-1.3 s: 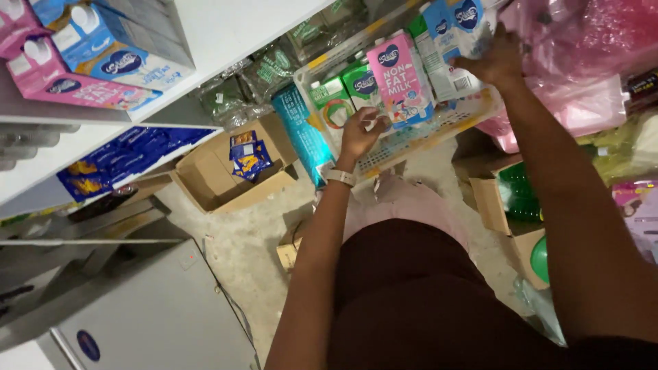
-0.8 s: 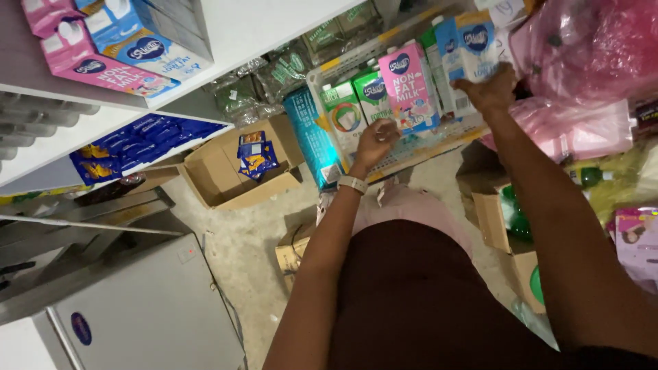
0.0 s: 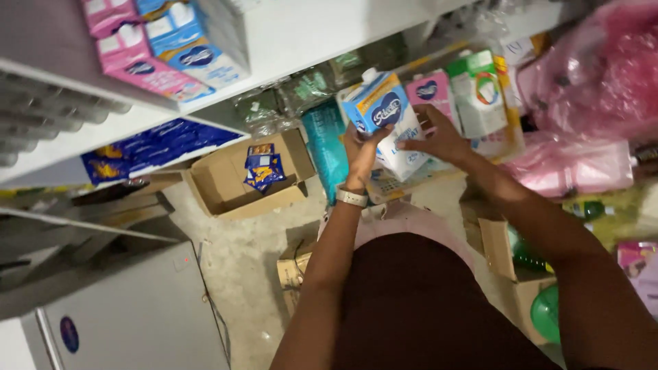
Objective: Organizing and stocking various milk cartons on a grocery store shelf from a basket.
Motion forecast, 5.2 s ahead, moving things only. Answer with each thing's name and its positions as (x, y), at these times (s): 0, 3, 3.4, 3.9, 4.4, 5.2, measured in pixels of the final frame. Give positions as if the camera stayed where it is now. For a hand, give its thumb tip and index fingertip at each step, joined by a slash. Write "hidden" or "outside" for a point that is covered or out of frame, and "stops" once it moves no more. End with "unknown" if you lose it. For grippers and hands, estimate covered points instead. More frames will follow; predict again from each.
pink non-fat milk carton: (432, 98) (432, 98) (426, 102) (437, 98) (431, 99) (377, 70)
left hand: (390, 127)/(377, 110) (191, 20)/outside (350, 95)/(338, 74) (405, 156)/(406, 149) (403, 155)/(406, 150) (370, 76)/(361, 40)
right hand: (401, 148)/(408, 113) (370, 47)/(370, 47) (419, 87)/(424, 62) (440, 119)/(460, 108) (420, 131)/(444, 118) (387, 93)/(391, 49)

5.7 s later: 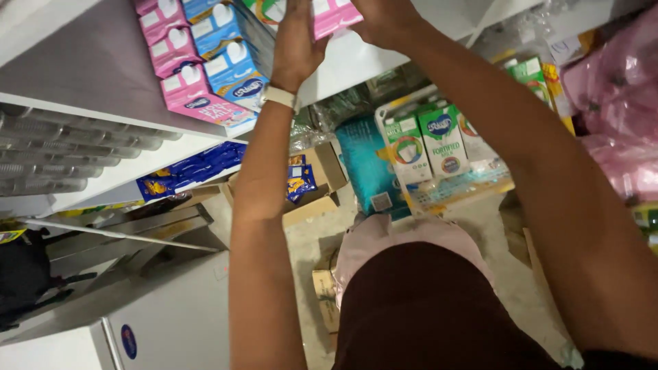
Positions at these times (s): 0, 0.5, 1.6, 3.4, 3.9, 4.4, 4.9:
pink non-fat milk carton: (335, 16) (334, 14) (336, 24) (344, 28) (350, 27) stops
green fortified milk carton: (444, 142) (444, 142) (444, 142) (444, 142) (458, 148) (467, 141) (468, 148)
left hand: (329, 35)/outside (329, 36)/outside (325, 40)/outside (351, 50)/(321, 3) (454, 145)/(451, 121) (451, 166)/(445, 149) (451, 164)/(444, 147)

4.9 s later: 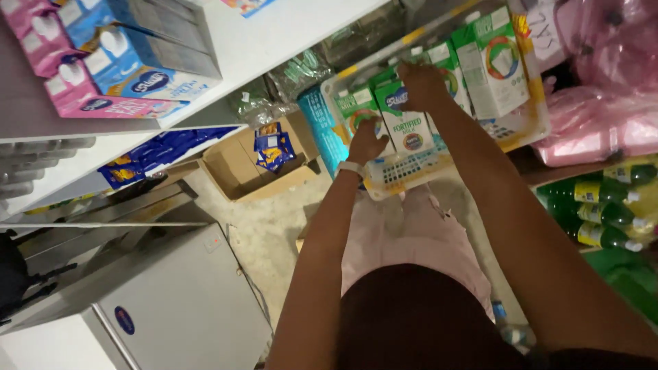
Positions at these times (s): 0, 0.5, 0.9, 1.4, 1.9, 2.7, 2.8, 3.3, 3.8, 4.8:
green fortified milk carton: (405, 118) (400, 123) (385, 138) (342, 147) (175, 96) (141, 51) (138, 46) (122, 33) (120, 13) hidden
left hand: (388, 137)/(381, 117) (381, 141)/(373, 119) (380, 151)/(373, 120) (344, 161)/(338, 128) (197, 109)/(168, 65) (170, 70)/(118, 16) (165, 64)/(112, 9) (136, 45)/(105, 7) (140, 41)/outside (181, 45)/outside
right hand: (402, 106)/(404, 74) (393, 113)/(395, 75) (393, 149)/(392, 118) (365, 153)/(357, 128) (229, 93)/(185, 53) (189, 53)/(132, 13) (186, 47)/(129, 6) (161, 30)/(133, 17) (163, 15)/outside (202, 13)/(201, 3)

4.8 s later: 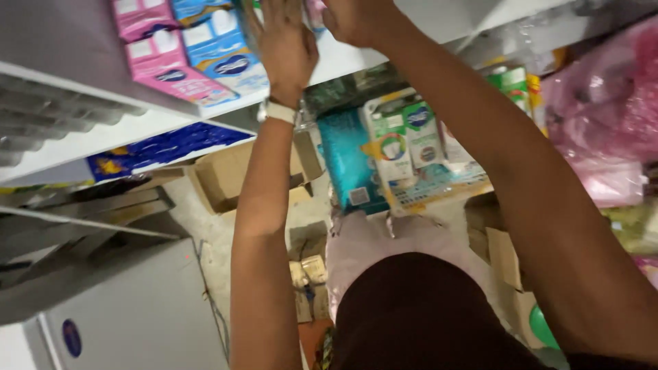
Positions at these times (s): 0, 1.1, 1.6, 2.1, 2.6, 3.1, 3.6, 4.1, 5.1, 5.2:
green fortified milk carton: hidden (512, 97) (514, 97) (540, 98) (503, 121) (476, 136) (437, 192) (368, 150) (255, 55) (254, 45)
left hand: (307, 35)/outside (475, 110)/(458, 87) (471, 90)/(462, 69) (502, 115)/(490, 97) (452, 163)/(470, 151) (433, 165)/(450, 141) (409, 192)/(435, 146) (372, 167)/(358, 126) (263, 75)/(241, 28) (255, 64)/(235, 17)
right hand: (326, 14)/(327, 6) (482, 142)/(499, 117) (478, 145)/(493, 123) (516, 129)/(550, 74) (485, 163)/(490, 140) (465, 166)/(465, 143) (444, 174)/(414, 176) (375, 156)/(354, 121) (289, 68)/(259, 29) (283, 51)/(254, 26)

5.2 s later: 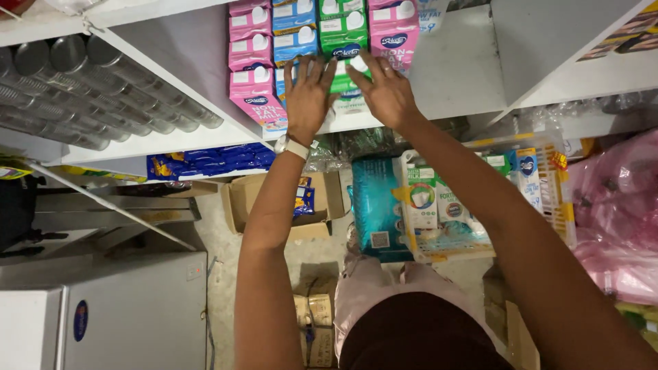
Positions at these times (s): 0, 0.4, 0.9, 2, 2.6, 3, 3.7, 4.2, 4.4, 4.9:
green fortified milk carton: (350, 82) (347, 79) (352, 75) (351, 96) stops
green fortified milk carton: (491, 185) (491, 185) (491, 185) (491, 185) (491, 185) (491, 185) (491, 185) (508, 196) (500, 203) (484, 204)
white and yellow plastic basket: (485, 198) (485, 198) (485, 198) (495, 199) (493, 210) (488, 209) (473, 205) (467, 200) stops
left hand: (337, 98)/(333, 61) (331, 77)/(332, 47) (333, 75)/(335, 45) (455, 254)/(451, 237) (427, 286)/(438, 271) (425, 285)/(437, 268) (437, 274)/(431, 260) (440, 259)/(437, 241) (435, 246)/(434, 228) (457, 210)/(465, 182)
right hand: (364, 92)/(347, 69) (357, 80)/(348, 54) (375, 91)/(352, 54) (443, 255)/(441, 239) (439, 267)/(446, 251) (428, 267)/(432, 255) (517, 178)/(526, 165) (485, 183)/(501, 152) (476, 189)/(503, 153) (477, 213)/(474, 192)

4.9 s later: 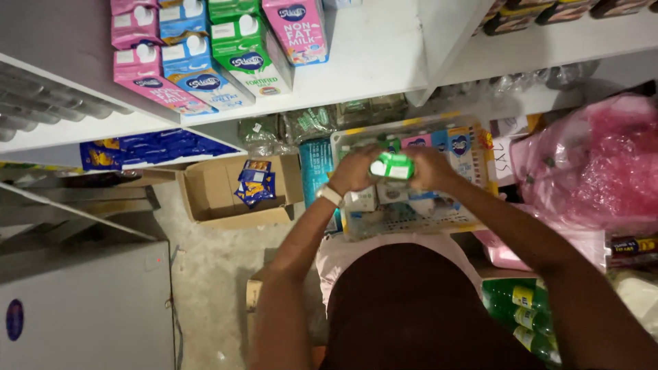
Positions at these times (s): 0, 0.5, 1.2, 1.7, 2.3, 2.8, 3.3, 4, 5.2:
green fortified milk carton: (392, 168) (392, 79) outside outside outside hidden hidden hidden hidden
green fortified milk carton: (360, 197) (360, 197) (360, 197) (360, 197) (360, 197) (360, 197) (360, 197) (345, 166) hidden
left hand: (381, 178)/(387, 149) (379, 88)/(385, 48) outside outside outside unknown
right hand: (401, 181)/(398, 160) (414, 90)/(413, 62) outside outside outside unknown

